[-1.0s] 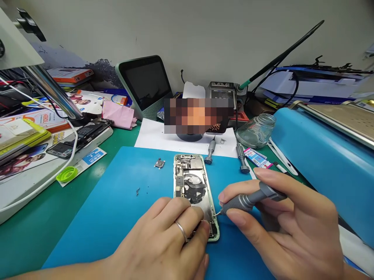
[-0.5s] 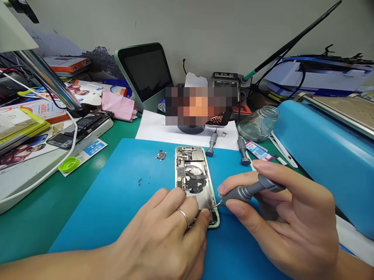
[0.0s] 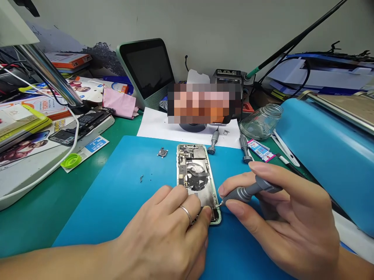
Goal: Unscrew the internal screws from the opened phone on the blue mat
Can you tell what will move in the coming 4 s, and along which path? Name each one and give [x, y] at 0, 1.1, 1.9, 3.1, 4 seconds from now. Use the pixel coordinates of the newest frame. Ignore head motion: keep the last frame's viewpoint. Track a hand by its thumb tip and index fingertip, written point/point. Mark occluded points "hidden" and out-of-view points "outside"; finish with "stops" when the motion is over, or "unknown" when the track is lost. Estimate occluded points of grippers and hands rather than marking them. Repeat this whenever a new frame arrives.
gray precision screwdriver with ringed grip: [248, 191] [241, 219] [244, 199] stops
left hand: [206, 223]/[202, 223] [206, 222]/[198, 235] [210, 227]/[207, 217] [209, 227]/[208, 214] [207, 229]/[205, 217]
right hand: [231, 199]/[249, 165] [227, 214]/[220, 220] [241, 213]/[246, 174] [238, 209]/[242, 176] [239, 211]/[244, 175]

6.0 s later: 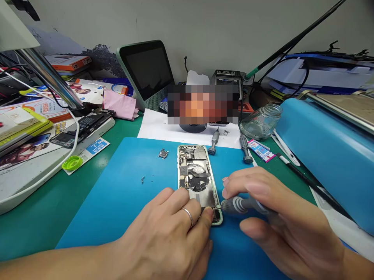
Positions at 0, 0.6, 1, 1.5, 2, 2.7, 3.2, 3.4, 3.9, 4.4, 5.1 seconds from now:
gray precision screwdriver with ringed grip: [244, 205] [245, 203] [246, 203] [248, 207] [249, 207] [249, 205] [272, 188] [267, 184] [249, 189] hidden hidden
left hand: [210, 229]/[212, 216] [208, 228]/[211, 214] [208, 228]/[211, 216] [207, 225]/[211, 211] [210, 224]/[211, 211] [210, 224]/[211, 210] [218, 234]/[214, 208] [214, 232]/[213, 207] [212, 229]/[212, 205] [216, 258]/[215, 234] [223, 262]/[208, 212]
right hand: [239, 214]/[242, 183] [245, 210]/[244, 177] [243, 212]/[244, 182] [245, 213]/[249, 185] [236, 209]/[242, 186] [240, 213]/[241, 190] [248, 194]/[284, 153] [246, 187]/[251, 170] [242, 181]/[224, 180] [242, 188]/[239, 206] [238, 180]/[232, 204]

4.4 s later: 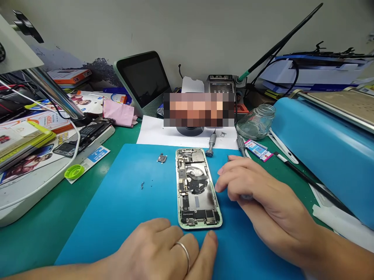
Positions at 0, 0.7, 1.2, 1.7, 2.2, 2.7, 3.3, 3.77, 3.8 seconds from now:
gray precision screwdriver with ringed grip: hidden hidden hidden [223, 181] [223, 165] stops
small metal cover plate: [162, 158] [162, 158] [162, 158] [162, 158] [162, 158] [162, 158] [169, 154] [199, 190] [198, 190]
left hand: [214, 259]/[214, 236] [221, 263]/[207, 215] [221, 257]/[206, 211] [209, 238]/[208, 212] [212, 241]/[208, 221] [166, 157]/[158, 154] [169, 149]/[167, 161] [193, 175]/[198, 190] [194, 176]/[199, 190]
right hand: [237, 188]/[234, 206] [233, 180]/[229, 205] [233, 178]/[222, 199] [234, 177]/[214, 186] [223, 176]/[210, 181] [212, 180]/[204, 179] [213, 180]/[205, 177] [208, 198]/[207, 190] [207, 198]/[207, 192]

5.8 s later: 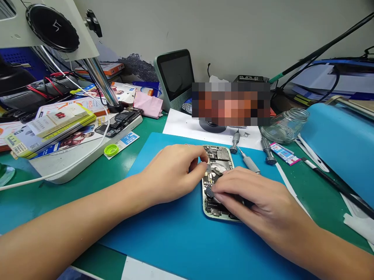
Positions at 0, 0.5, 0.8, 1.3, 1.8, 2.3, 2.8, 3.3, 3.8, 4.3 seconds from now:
left hand: [203, 165]/[207, 168] [205, 165]/[208, 170] [205, 165]/[208, 172] [205, 165]/[208, 171] [205, 165]/[208, 171] [205, 166]/[208, 170] [202, 167]/[209, 172] [200, 179]/[212, 173] [206, 183]/[216, 172] [209, 186]/[218, 172]
right hand: [218, 192]/[212, 197] [219, 194]/[208, 195] [218, 193]/[206, 194] [219, 194]/[207, 195] [219, 193]/[208, 196] [219, 194]/[209, 197] [218, 195]/[209, 198] [218, 196]/[208, 200] [219, 194]/[209, 200] [217, 197]/[206, 201]

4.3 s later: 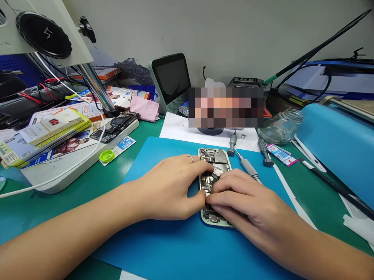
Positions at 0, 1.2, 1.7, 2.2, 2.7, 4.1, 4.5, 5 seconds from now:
gray precision screwdriver with ringed grip: [248, 167] [248, 167] [248, 167] [248, 167] [248, 167] [248, 167] [255, 178] [261, 159]
small metal cover plate: [207, 197] [210, 198] [210, 198] [211, 198] [210, 198] [223, 216] hidden hidden
left hand: [206, 191]/[215, 176] [209, 192]/[215, 183] [210, 193]/[216, 186] [208, 193]/[215, 188] [208, 190]/[216, 185] outside/[249, 256] [243, 269]/[243, 212] [237, 241]/[225, 192]
right hand: [214, 202]/[203, 207] [223, 195]/[223, 216] [220, 196]/[219, 212] [220, 197]/[221, 216] [219, 196]/[220, 213] [254, 182]/[246, 165] [254, 182]/[240, 164] [249, 160]/[247, 158]

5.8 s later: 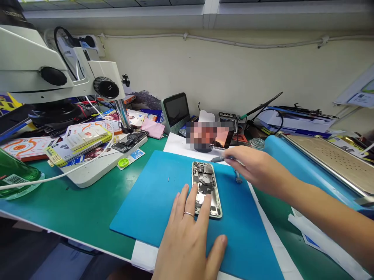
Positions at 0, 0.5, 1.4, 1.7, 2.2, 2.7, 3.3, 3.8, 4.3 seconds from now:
gray precision screwdriver: [221, 159] [244, 184] [188, 158] [186, 158] [227, 168] [238, 178] [237, 182] [235, 186] [234, 202]
left hand: [214, 229]/[209, 194] [225, 230]/[211, 195] [232, 234]/[207, 190] [231, 233]/[207, 192] [200, 214]/[204, 200] [199, 205]/[204, 202] [201, 204]/[207, 206] [201, 204]/[207, 201] [205, 207]/[212, 210]
right hand: [227, 158]/[223, 160] [242, 176]/[232, 168] [181, 165]/[180, 144] [179, 165]/[177, 145] [215, 171]/[223, 145] [228, 179]/[242, 157] [226, 187]/[244, 162] [225, 190]/[239, 162] [216, 210]/[231, 181]

